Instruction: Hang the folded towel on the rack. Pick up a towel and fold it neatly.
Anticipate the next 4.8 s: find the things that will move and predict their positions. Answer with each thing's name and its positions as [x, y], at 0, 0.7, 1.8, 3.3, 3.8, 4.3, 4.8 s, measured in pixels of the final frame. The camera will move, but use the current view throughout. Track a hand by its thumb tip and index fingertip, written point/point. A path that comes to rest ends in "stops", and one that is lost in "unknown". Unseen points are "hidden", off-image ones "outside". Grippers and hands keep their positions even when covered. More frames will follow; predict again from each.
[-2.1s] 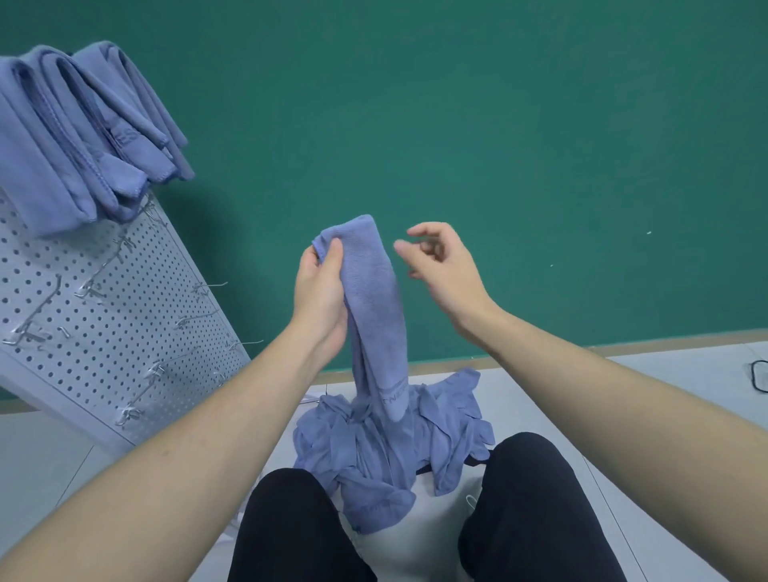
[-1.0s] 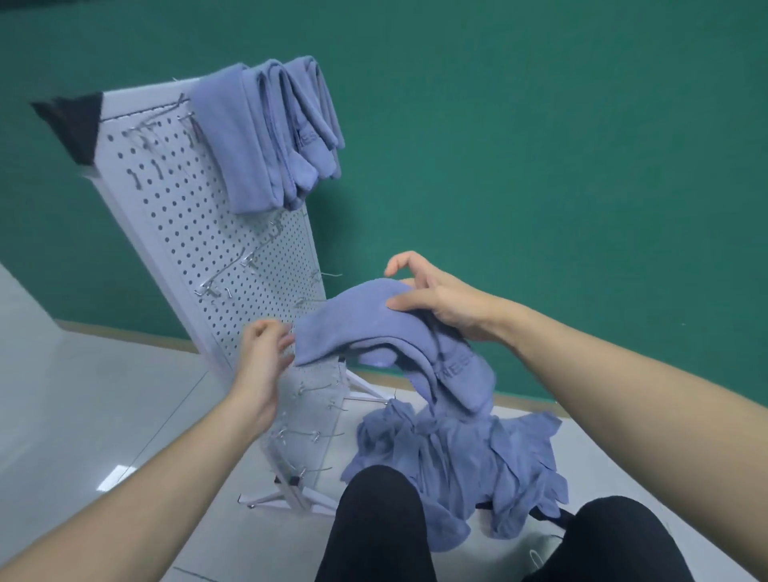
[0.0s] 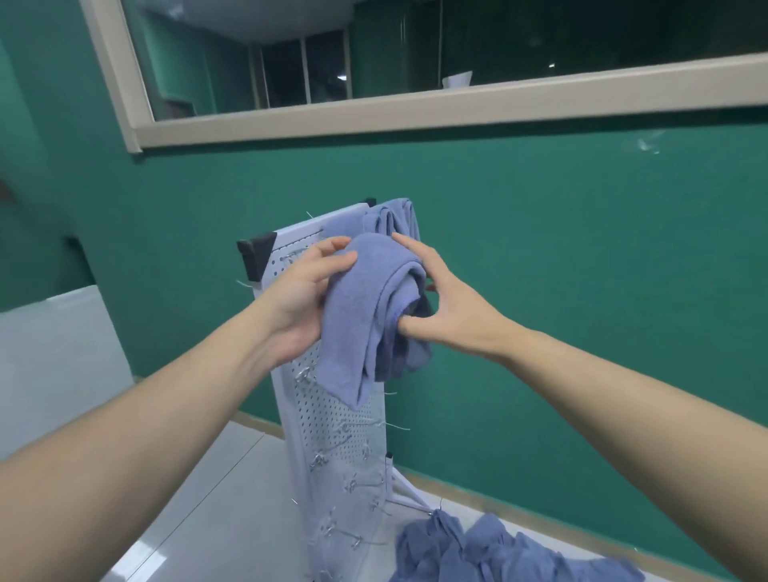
blue microfiber towel: [370, 310] [332, 262] [333, 292] hidden hidden hidden hidden
blue microfiber towel: hidden hidden hidden outside [539, 559] [553, 512] [556, 547]
left hand: [360, 257]/[360, 246] [295, 221]/[294, 210] [401, 406]/[398, 371] outside/[497, 571] [523, 541]/[521, 549] [538, 497]/[535, 499] [541, 518]/[546, 492]
right hand: [396, 319]/[388, 238] [362, 208]/[344, 208] [414, 342]/[410, 363] outside/[540, 572] [556, 542]/[553, 535] [566, 513]/[572, 490] [585, 514]/[574, 479]

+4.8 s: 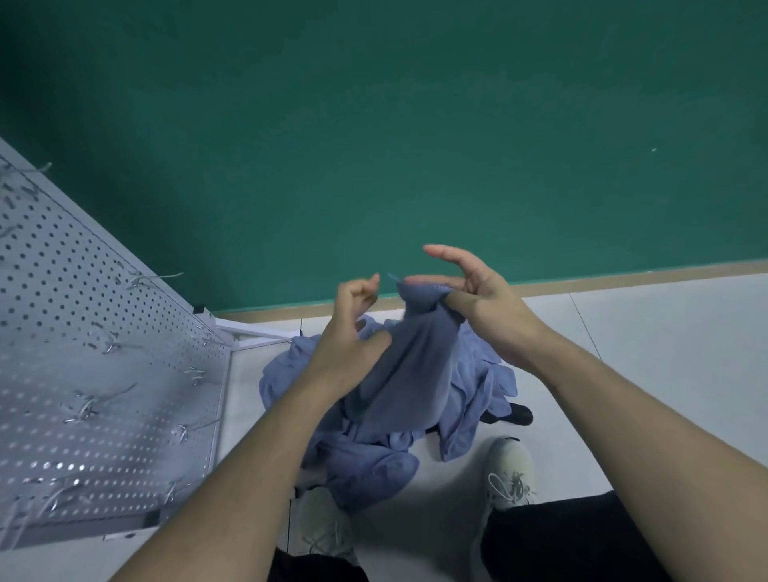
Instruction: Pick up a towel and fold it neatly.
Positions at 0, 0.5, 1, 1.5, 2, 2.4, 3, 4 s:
blue microfiber towel: [410, 360] [427, 361] [408, 348] [439, 331] [441, 332] [437, 362] [401, 346] [407, 354]
left hand: [386, 330]/[386, 292] [402, 293]/[399, 296] [432, 312]/[416, 296] [416, 317]/[397, 335] [406, 343]/[397, 333] [428, 290]/[430, 292] [339, 278]/[339, 291] [398, 291]/[402, 289]
right hand: [445, 299]/[425, 254] [456, 304]/[424, 278] [423, 280]/[425, 298] [466, 245]/[468, 248] [489, 231]/[485, 227] [424, 287]/[439, 271] [452, 288]/[474, 303] [422, 302]/[397, 289]

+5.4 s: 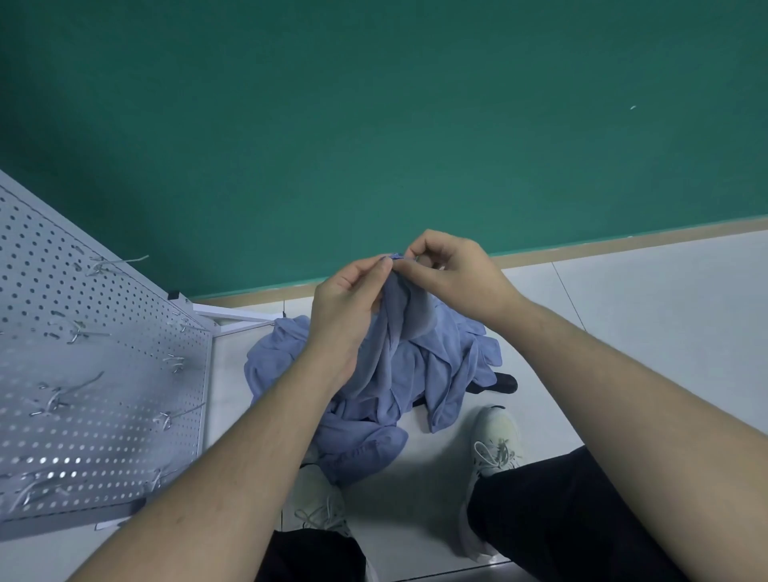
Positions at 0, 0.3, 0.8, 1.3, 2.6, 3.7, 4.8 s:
blue microfiber towel: [390, 330] [372, 306] [363, 279] hidden hidden hidden hidden
left hand: [385, 265]/[395, 261] [339, 237]/[347, 249] [256, 88]/[271, 114] unknown
right hand: [393, 262]/[410, 270] [411, 284]/[431, 288] [469, 147]/[506, 151] unknown

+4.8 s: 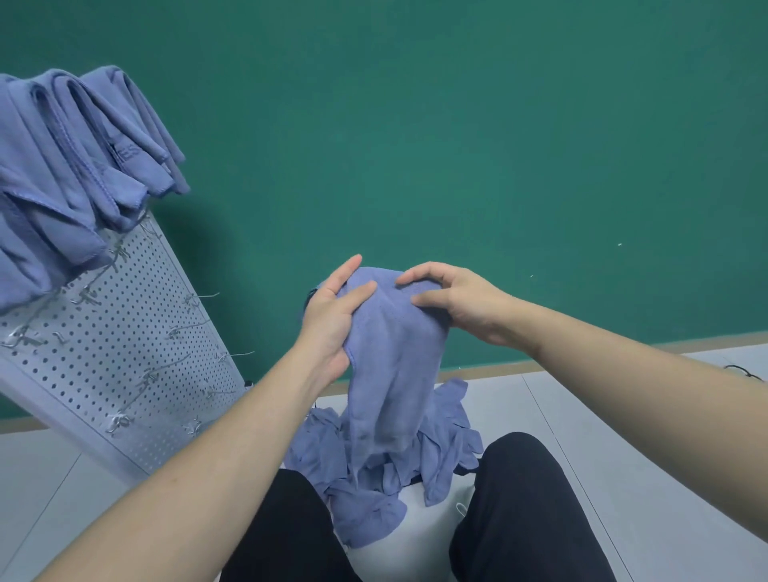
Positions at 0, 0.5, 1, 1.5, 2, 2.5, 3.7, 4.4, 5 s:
blue microfiber towel: [391, 354] [426, 350] [392, 357] [398, 372] [408, 368] [390, 373] [400, 354] [392, 376] [381, 361]
left hand: [374, 284]/[362, 257] [379, 313]/[374, 285] [371, 300]/[371, 288] [360, 297]/[366, 284] [373, 325]/[375, 297] [366, 313]/[367, 298] [367, 295]/[363, 305] [370, 286]/[362, 289] [353, 292]/[352, 292]
right hand: [411, 301]/[395, 287] [418, 275]/[403, 266] [414, 319]/[401, 283] [414, 303]/[403, 291] [420, 299]/[410, 279] [426, 311]/[413, 286] [427, 278]/[423, 291] [403, 303]/[415, 286] [391, 313]/[416, 299]

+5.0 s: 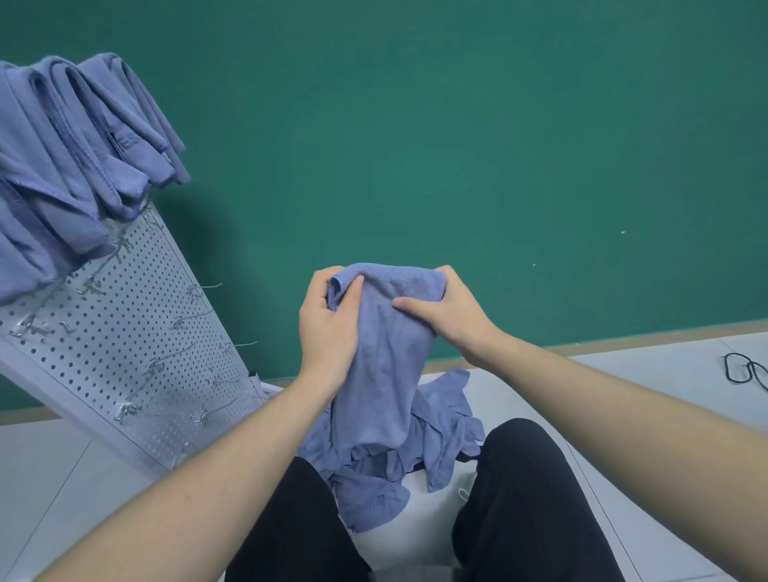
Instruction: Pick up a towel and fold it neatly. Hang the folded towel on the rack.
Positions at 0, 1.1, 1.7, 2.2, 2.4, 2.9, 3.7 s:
blue microfiber towel: [384, 348] [384, 347] [378, 341] [367, 337] [354, 342] [316, 309] [225, 259]
left hand: [356, 280]/[355, 279] [362, 284]/[372, 280] [347, 285]/[361, 282] [299, 296]/[317, 289] [279, 332]/[295, 322] [291, 284]/[293, 275] [208, 241]/[201, 234]
right hand: [394, 300]/[419, 287] [400, 287]/[377, 291] [388, 303]/[404, 279] [360, 338]/[368, 319] [347, 327]/[348, 286] [295, 291]/[301, 270] [242, 265]/[222, 225]

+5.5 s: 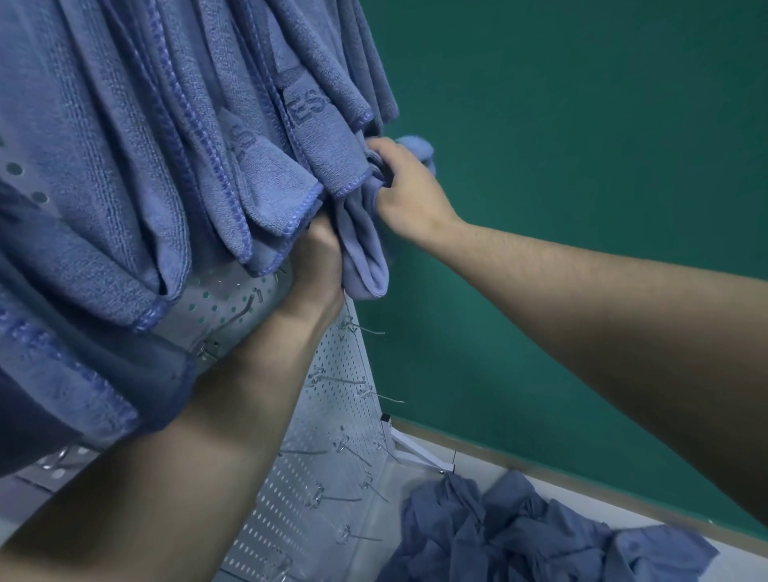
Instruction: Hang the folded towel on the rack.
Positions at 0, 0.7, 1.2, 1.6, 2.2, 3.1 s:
blue microfiber towel: [364, 234] [395, 260] [388, 262] [395, 264] [405, 266] [392, 256]
left hand: [323, 204]/[341, 201] [376, 222]/[365, 248] [368, 226]/[360, 235] [383, 235]/[366, 242] [346, 240]/[368, 252] [345, 206]/[368, 209]
right hand: [368, 183]/[350, 156] [399, 226]/[393, 204] [387, 230]/[380, 216] [388, 230]/[380, 229] [409, 234]/[415, 240] [394, 221]/[390, 223]

